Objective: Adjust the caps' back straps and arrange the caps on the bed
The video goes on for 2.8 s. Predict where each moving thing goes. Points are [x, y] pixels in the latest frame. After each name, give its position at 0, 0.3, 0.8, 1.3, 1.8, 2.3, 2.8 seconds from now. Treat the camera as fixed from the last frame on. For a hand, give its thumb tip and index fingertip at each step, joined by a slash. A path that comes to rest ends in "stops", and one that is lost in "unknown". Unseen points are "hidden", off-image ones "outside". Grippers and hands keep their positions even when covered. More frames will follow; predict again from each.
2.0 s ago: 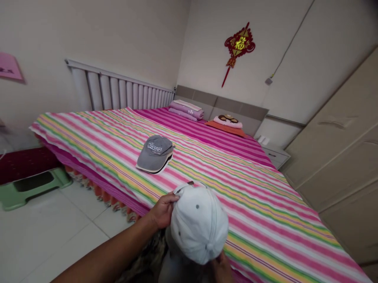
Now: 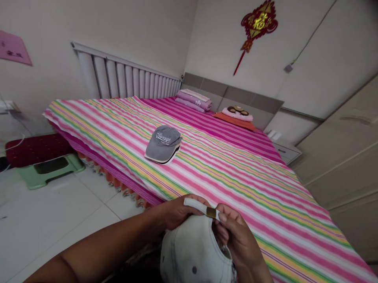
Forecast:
white baseball cap: [195, 248] [194, 247] [191, 243] [192, 236] [194, 226] [198, 210] [202, 181]
left hand: [204, 216]/[209, 213] [205, 214]/[208, 212] [200, 204]/[200, 204] [193, 185]/[193, 187] [183, 184]/[188, 182] [181, 184]/[186, 181] [192, 165]/[191, 163]
right hand: [218, 211]/[219, 222] [215, 209]/[218, 221] [216, 207]/[219, 220] [241, 206]/[232, 202] [225, 211]/[221, 198] [230, 192]/[229, 182] unknown

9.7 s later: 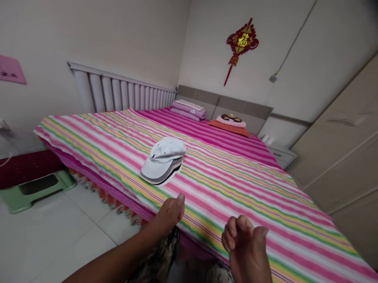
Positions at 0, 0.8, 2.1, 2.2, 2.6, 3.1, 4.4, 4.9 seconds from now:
white baseball cap: [164, 156] [164, 156] [168, 145] [171, 141] [207, 172] [206, 235] [204, 249] [201, 256]
left hand: [184, 193]/[180, 219] [182, 187]/[180, 215] [157, 154]/[158, 149] [160, 151]/[161, 144] [180, 205]/[183, 190] [175, 258]/[189, 256] [188, 206]/[189, 206] [181, 212]/[187, 212]
right hand: [269, 228]/[244, 235] [268, 237]/[241, 239] unknown

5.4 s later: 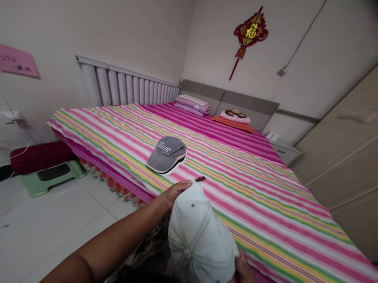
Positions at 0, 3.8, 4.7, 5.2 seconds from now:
white baseball cap: [200, 236] [217, 245] [210, 273] outside
left hand: [192, 185]/[193, 187] [191, 215]/[196, 220] [205, 223]/[206, 217] [210, 232]/[211, 230]
right hand: [238, 253]/[226, 234] [247, 238]/[239, 228] outside/[247, 273] [289, 282]/outside

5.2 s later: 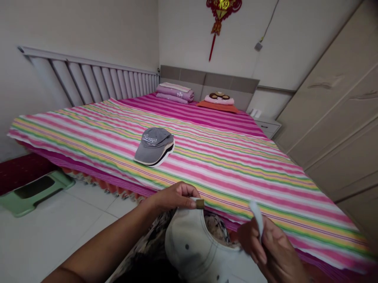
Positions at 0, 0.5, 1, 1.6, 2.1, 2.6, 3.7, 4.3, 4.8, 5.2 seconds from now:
white baseball cap: [201, 251] [188, 236] [186, 233] [183, 235] [182, 234] [184, 228] [184, 233] [185, 237] [185, 240] [186, 240]
left hand: [197, 205]/[199, 204] [194, 190]/[195, 193] [190, 189]/[194, 185] [195, 195]/[197, 190] [196, 188]/[197, 184] [190, 175]/[197, 179] [196, 184]/[198, 183] [199, 191]/[201, 186] [200, 197]/[203, 189] [201, 197]/[204, 189]
right hand: [262, 226]/[250, 232] [229, 203]/[222, 210] [227, 192]/[219, 193] [197, 193]/[199, 200] [207, 183]/[204, 197] [210, 186]/[212, 198] [208, 187]/[209, 201] [205, 191]/[207, 201] stops

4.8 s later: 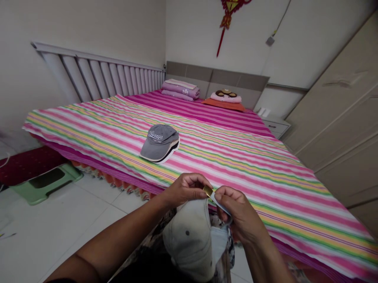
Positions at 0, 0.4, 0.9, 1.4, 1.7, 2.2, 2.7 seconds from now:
right hand: [214, 193]/[216, 202] [214, 191]/[216, 201] [215, 192]/[216, 201] [211, 198]/[215, 192] [214, 198]/[213, 193] [214, 200]/[213, 192] [212, 195]/[214, 206]

